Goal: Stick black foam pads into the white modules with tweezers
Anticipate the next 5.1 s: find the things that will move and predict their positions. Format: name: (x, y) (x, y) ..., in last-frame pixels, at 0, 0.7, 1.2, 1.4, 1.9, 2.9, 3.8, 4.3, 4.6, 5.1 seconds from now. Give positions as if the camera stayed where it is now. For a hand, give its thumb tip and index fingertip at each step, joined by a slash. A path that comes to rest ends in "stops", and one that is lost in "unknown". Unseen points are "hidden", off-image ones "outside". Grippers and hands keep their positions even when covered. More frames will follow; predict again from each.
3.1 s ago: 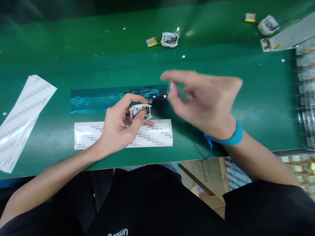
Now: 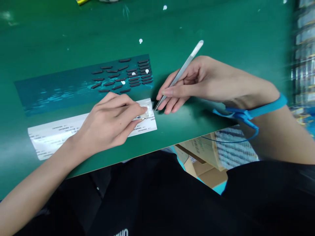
white module with yellow battery: (139, 117) (140, 117) (140, 116) (141, 116) (138, 116) (117, 109) hidden (115, 105) (121, 108) hidden
metal tweezers: (179, 75) (171, 78) (174, 75) (174, 77) hidden hidden (164, 58) (164, 68) (163, 72) hidden
left hand: (137, 117)/(147, 117) (137, 115)/(144, 117) (138, 116)/(142, 118) (137, 115)/(143, 118) (140, 114)/(148, 112) (139, 122)/(149, 111) (102, 90)/(111, 68) (111, 104)/(124, 96) (115, 107)/(129, 102) unknown
right hand: (157, 101)/(157, 102) (153, 104)/(154, 106) (151, 107)/(155, 109) (151, 105)/(155, 111) (165, 38)/(161, 68) (116, 62)/(129, 91) unknown

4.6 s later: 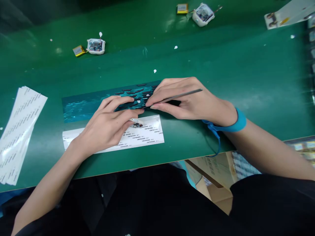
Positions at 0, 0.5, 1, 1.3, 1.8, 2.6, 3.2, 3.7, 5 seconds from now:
white module with yellow battery: (136, 123) (110, 82) (120, 97) (123, 104) (129, 107) (85, 68) (7, 61) stops
white module with yellow battery: (96, 46) (96, 46) (96, 46) (96, 46) (96, 46) (96, 46) (64, 51) (139, 114) (137, 122)
metal tweezers: (173, 98) (227, 89) (183, 141) (176, 144) (186, 143) (196, 126) (192, 116) (165, 119) (161, 129)
left hand: (131, 121)/(143, 118) (110, 81)/(116, 82) (128, 98)/(117, 106) (130, 104)/(116, 115) (137, 111)/(125, 118) (96, 68)/(83, 66) (91, 55)/(68, 49) (148, 111)/(152, 103) (146, 117)/(138, 113)
right hand: (152, 110)/(144, 110) (175, 91)/(168, 87) (156, 135)/(141, 130) (151, 131)/(139, 129) (154, 129)/(140, 130) (161, 109)/(145, 109) (165, 111)/(151, 119) (149, 113)/(151, 114) (160, 109)/(146, 113)

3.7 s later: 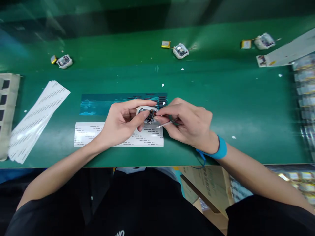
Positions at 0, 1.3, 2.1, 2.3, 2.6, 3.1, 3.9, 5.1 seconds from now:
white module with yellow battery: (147, 115) (144, 120) (141, 122) (144, 122) (147, 122) (151, 130) stops
metal tweezers: (167, 123) (163, 131) (154, 140) (166, 136) (172, 125) (183, 107) (184, 97) (180, 96)
left hand: (155, 114)/(158, 108) (152, 118)/(146, 115) (147, 120)/(141, 122) (148, 121)/(142, 123) (152, 126)/(149, 119) (152, 130)/(156, 130) (154, 130)/(160, 130) (153, 138)/(158, 134)
right hand: (155, 115)/(156, 117) (164, 114)/(152, 116) (158, 122)/(146, 114) (157, 117)/(145, 117) unknown

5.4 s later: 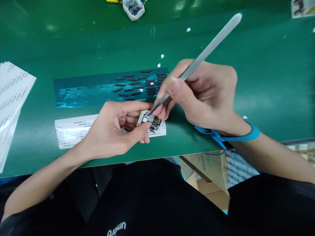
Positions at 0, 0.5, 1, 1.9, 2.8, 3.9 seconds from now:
white module with yellow battery: (150, 121) (151, 124) (114, 101) (70, 39) (119, 84) (125, 82)
metal tweezers: (195, 64) (197, 69) (170, 86) (235, 87) (178, 126) (193, 115)
left hand: (150, 128)/(161, 126) (151, 124)/(159, 127) (120, 106)/(128, 103) (80, 37)/(75, 39) (124, 89)/(109, 99) (132, 83)/(120, 84)
right hand: (161, 80)/(157, 99) (156, 100)/(159, 109) (150, 93)/(148, 104) (182, 79)/(176, 71) (154, 114)/(140, 114) (155, 106)/(148, 104)

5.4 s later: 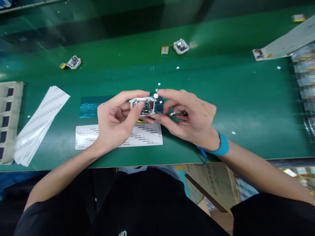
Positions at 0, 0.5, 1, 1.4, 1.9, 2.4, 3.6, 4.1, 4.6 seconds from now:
white module with yellow battery: (143, 106) (142, 115) (140, 116) (143, 121) (141, 118) (144, 119) (148, 133) (146, 131) (146, 131)
metal tweezers: (179, 114) (178, 109) (175, 114) (170, 118) (174, 103) (162, 125) (195, 87) (174, 113) (170, 105)
left hand: (154, 105)/(152, 99) (150, 113)/(150, 107) (153, 113)/(147, 112) (154, 117)/(152, 117) (147, 113)/(151, 111) (154, 118)/(144, 114) (159, 133)/(155, 129) (147, 131)/(151, 132) (149, 131)/(152, 133)
right hand: (153, 112)/(154, 98) (151, 113)/(155, 112) (157, 112)/(151, 114) (160, 109)/(150, 113) (171, 97)/(158, 93) (162, 110)/(152, 113) (180, 73)/(173, 112) (162, 120)/(167, 128) (160, 116)/(165, 122)

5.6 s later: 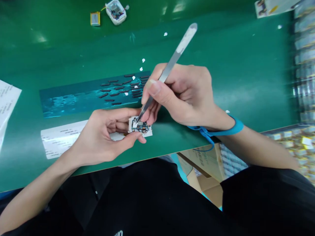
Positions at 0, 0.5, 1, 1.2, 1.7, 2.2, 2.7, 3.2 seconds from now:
white module with yellow battery: (139, 125) (139, 124) (116, 115) (107, 111) (113, 116) (110, 116) (117, 116) (118, 113)
metal tweezers: (167, 71) (172, 71) (146, 100) (148, 94) (145, 101) (145, 97) (145, 97) (151, 106)
left hand: (144, 137)/(151, 128) (143, 128)/(153, 122) unknown
right hand: (138, 95)/(149, 106) (137, 96)/(148, 105) (129, 106)/(123, 108) (131, 101)/(125, 106) (132, 103)/(125, 105) (131, 101)/(127, 104) (131, 102)/(126, 105) (141, 104)/(126, 107)

